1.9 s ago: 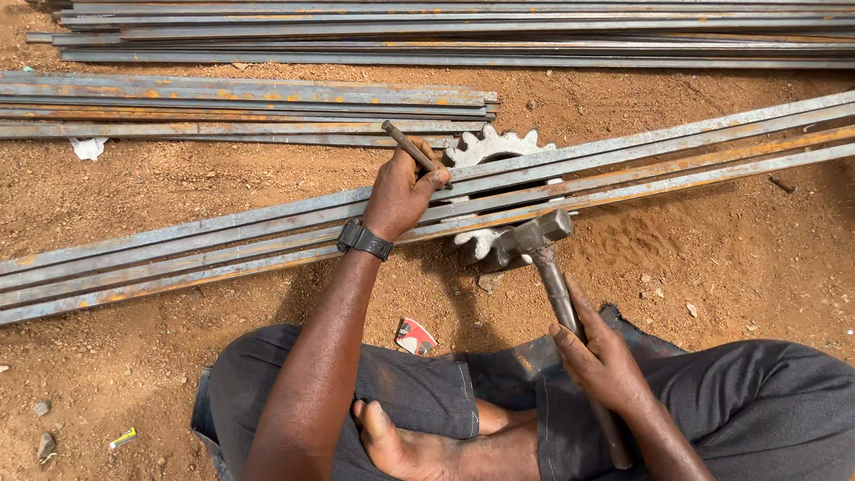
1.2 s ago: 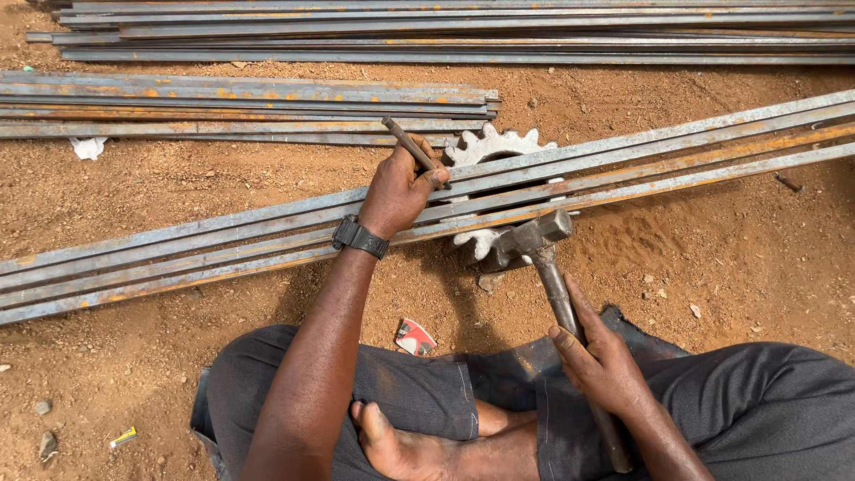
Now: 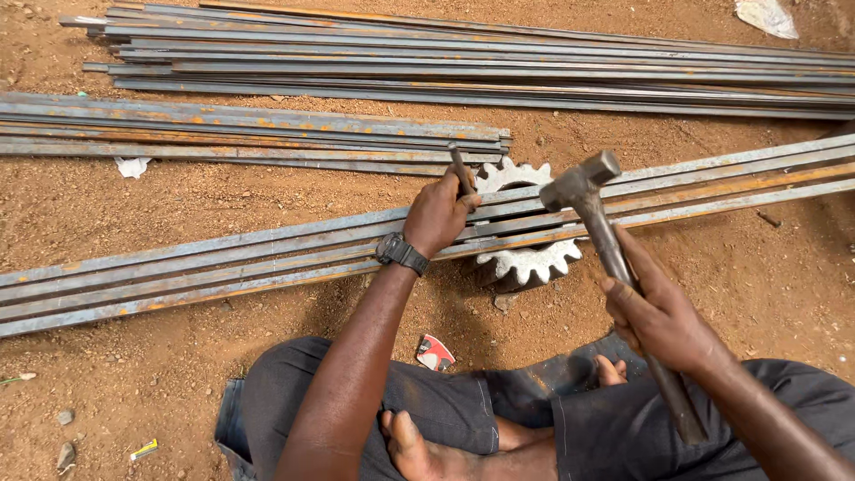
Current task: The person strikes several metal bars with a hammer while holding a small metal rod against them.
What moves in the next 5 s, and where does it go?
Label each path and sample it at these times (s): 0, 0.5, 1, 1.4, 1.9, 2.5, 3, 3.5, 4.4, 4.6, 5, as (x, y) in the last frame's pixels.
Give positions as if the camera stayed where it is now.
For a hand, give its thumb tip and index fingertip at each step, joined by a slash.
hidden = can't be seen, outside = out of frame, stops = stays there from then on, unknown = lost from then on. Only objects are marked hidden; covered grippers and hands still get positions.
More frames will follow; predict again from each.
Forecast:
steel hammer with metal handle: (617, 265) (598, 329) (598, 327) (598, 326) outside (620, 329) (651, 307) (637, 300) stops
small metal punch rod: (462, 174) (439, 160) (446, 165) (450, 166) (474, 182) (432, 159) (303, 255) (200, 331) (102, 365) (92, 395) (139, 357)
bundle of four long square metal bars: (427, 237) (427, 237) (427, 237) (427, 237) (427, 237) (427, 237) (422, 227) (442, 225) (426, 248) (413, 258) (392, 251)
left hand: (476, 195)/(467, 180) (468, 183)/(457, 171) (471, 185)/(462, 173) (473, 185)/(466, 173) (466, 194)/(470, 176) (448, 171)/(443, 165) (142, 294)/(157, 299) (235, 278)/(224, 286) (91, 315)/(107, 291) (74, 359)/(83, 327) (133, 324)/(146, 290)
right hand: (603, 284)/(617, 228) (585, 348)/(601, 296) (583, 344)/(599, 290) (583, 342)/(601, 294) (720, 273)/(837, 169) (608, 340)/(619, 296) (623, 302)/(632, 289) (731, 230)/(768, 139) (690, 222)/(680, 185) (665, 234)/(649, 199) (629, 232)/(624, 191)

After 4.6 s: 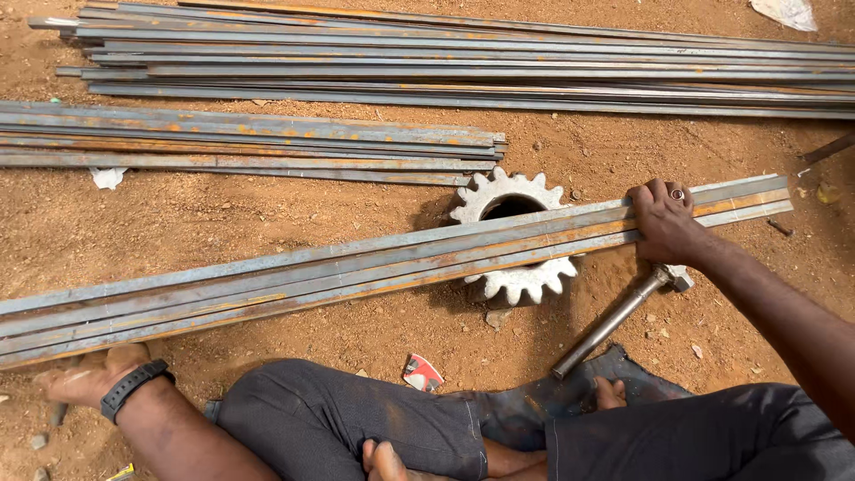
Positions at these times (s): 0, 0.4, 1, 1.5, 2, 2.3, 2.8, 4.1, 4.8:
small metal punch rod: (57, 412) (107, 371) (145, 348) (179, 328) hidden hidden hidden hidden (97, 336)
bundle of four long square metal bars: (394, 262) (374, 258) (375, 253) (378, 253) (375, 263) (369, 265) (364, 258) (364, 269) (365, 268)
left hand: (36, 376)/(46, 341) (98, 338)/(113, 301) (216, 274)/(222, 269) (196, 278)/(207, 273) (170, 288)/(184, 284) (161, 288)/(183, 281) (180, 271)/(195, 281) (131, 292)/(148, 298) (152, 317)/(125, 309)
right hand: (649, 242)/(634, 206) (612, 241)/(608, 198) (609, 197)/(622, 187) (614, 200)/(632, 199) (593, 208)/(606, 196) (590, 211)/(591, 197) (652, 225)/(641, 182) (638, 243)/(618, 188) (596, 316)/(606, 324)

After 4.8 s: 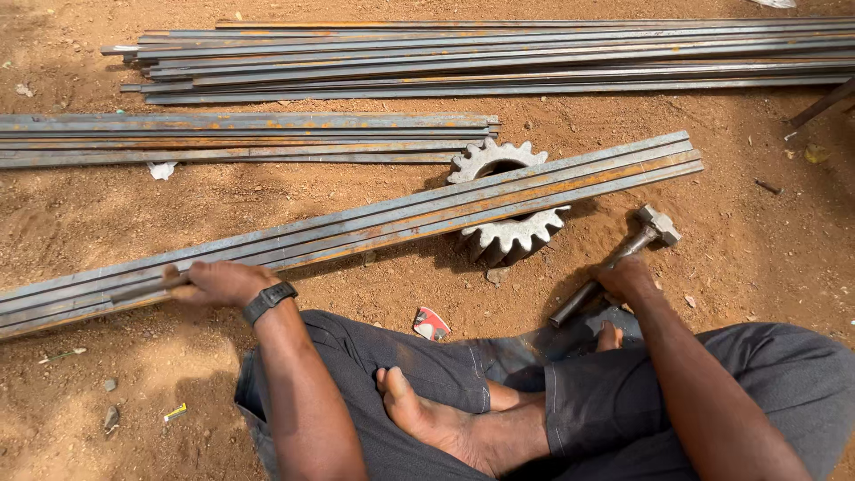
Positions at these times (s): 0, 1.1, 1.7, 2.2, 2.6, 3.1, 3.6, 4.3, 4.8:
steel hammer with metal handle: (613, 265) (582, 292) (577, 294) (617, 102) (553, 175) (576, 302) (574, 300) (590, 103) (585, 303)
small metal punch rod: (150, 286) (439, 144) (442, 145) (465, 155) (463, 157) (451, 155) (455, 158) (472, 173) (456, 165)
left hand: (193, 272)/(171, 266) (459, 159)/(450, 153) (465, 159)/(453, 155) (472, 176)/(463, 154) (466, 172)/(459, 154) (468, 175)/(462, 167) (473, 176)/(465, 168) (475, 191)/(469, 172) (475, 185)/(466, 175)
right hand: (592, 276)/(603, 284) (573, 337)/(589, 311) (569, 336)/(584, 309) (638, 224)/(673, 134) (560, 216)/(569, 152) (585, 332)/(584, 340) (580, 327)/(580, 336) (608, 216)/(650, 131) (584, 319)/(583, 325)

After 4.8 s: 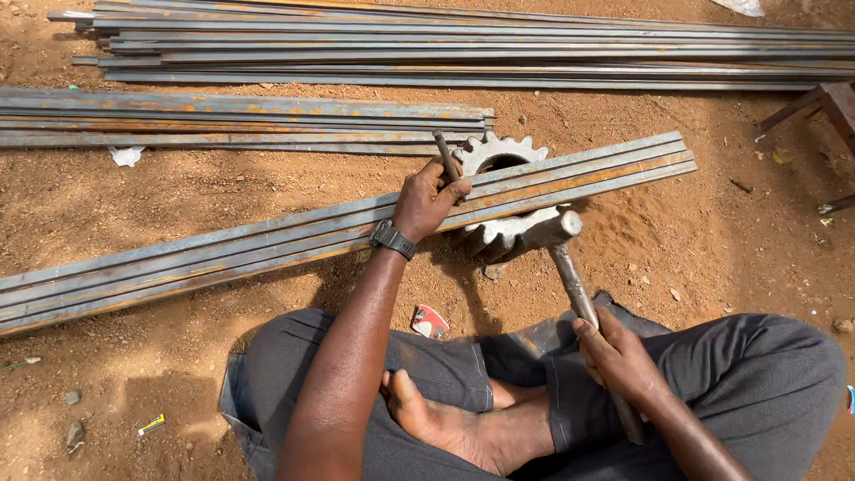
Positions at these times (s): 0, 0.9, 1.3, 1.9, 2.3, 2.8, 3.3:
steel hammer with metal handle: (584, 307) (582, 302) (822, 233) (579, 296) (576, 295) (577, 295) outside
small metal punch rod: (449, 164) (464, 172) (474, 189) (460, 173) (459, 172) (463, 173) (479, 183)
left hand: (468, 186)/(459, 175) (478, 197)/(463, 191) (476, 207)/(472, 186) (477, 195)/(466, 187) (477, 193)/(467, 182) (482, 195)/(468, 186) (486, 206)/(475, 194)
right hand: (579, 322)/(576, 327) (579, 323)/(577, 311) (693, 288)/(672, 272) (574, 311)/(585, 328) (571, 309)/(577, 328) (575, 307)/(581, 327) (788, 246)/(738, 251)

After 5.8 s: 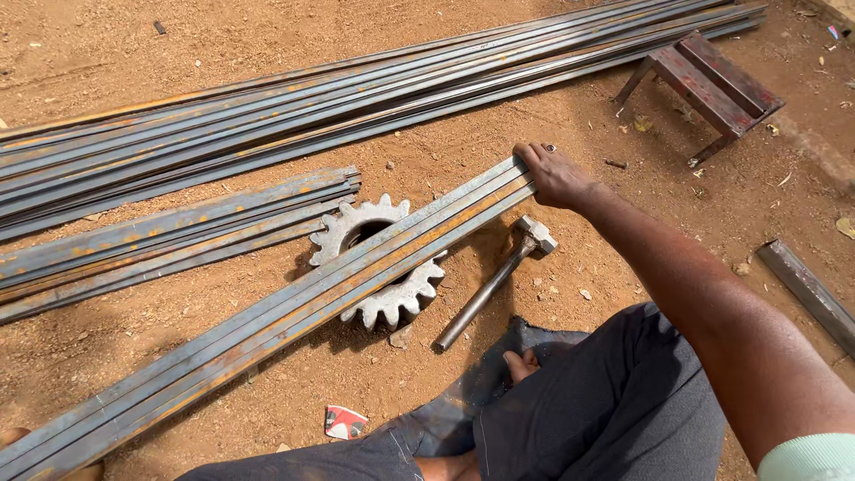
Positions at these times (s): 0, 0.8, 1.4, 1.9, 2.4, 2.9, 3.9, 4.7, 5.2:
small metal punch rod: hidden hidden hidden hidden hidden hidden (241, 284) (284, 285) (270, 290)
bundle of four long square metal bars: (274, 325) (209, 364) (132, 401) (76, 472) (190, 381) (196, 386) (207, 370) (204, 347) (189, 360)
left hand: outside outside outside outside outside outside (261, 290)/(234, 291) (295, 338)/(268, 301) (291, 343)/(259, 304)
right hand: (534, 172)/(515, 155) (498, 199)/(486, 184) unknown

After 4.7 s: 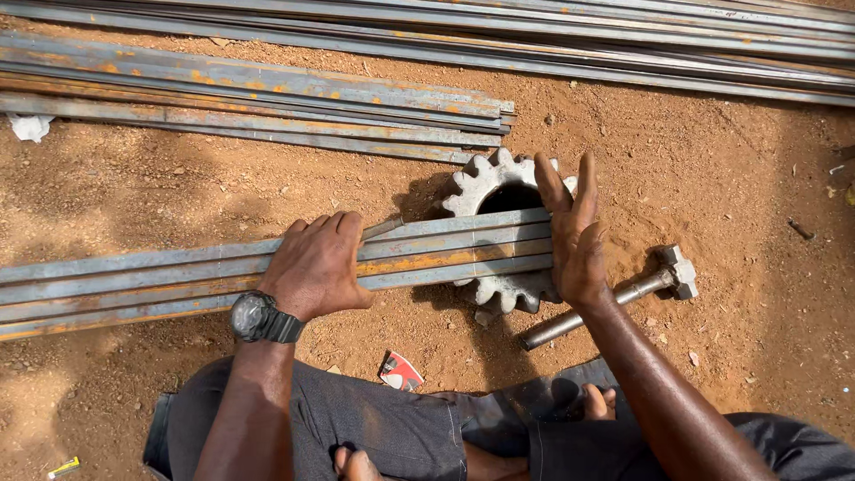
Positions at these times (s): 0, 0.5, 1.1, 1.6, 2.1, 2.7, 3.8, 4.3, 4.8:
steel hammer with metal handle: (617, 297) (617, 297) (606, 287) (617, 288) (652, 340) (596, 351) (580, 348) (591, 338) outside
small metal punch rod: (374, 231) (360, 232) (369, 228) (363, 233) (340, 211) (412, 224) (431, 230) (470, 233) (483, 240)
bundle of four long square metal bars: (274, 274) (253, 274) (227, 261) (223, 265) (223, 257) stops
left hand: (364, 295)/(351, 242) (359, 299)/(342, 242) (367, 296)/(350, 240) (365, 301)/(344, 245) (379, 235)/(366, 214) (437, 237)/(428, 225) (457, 249)/(447, 234) (476, 258)/(468, 237) (465, 255)/(476, 224)
right hand: (598, 227)/(591, 153) (586, 234)/(580, 152) (629, 286)/(664, 297) (617, 297)/(620, 298) (656, 388)/(649, 364) (608, 396)/(585, 396) (568, 390)/(576, 380) (588, 382)/(593, 383) outside

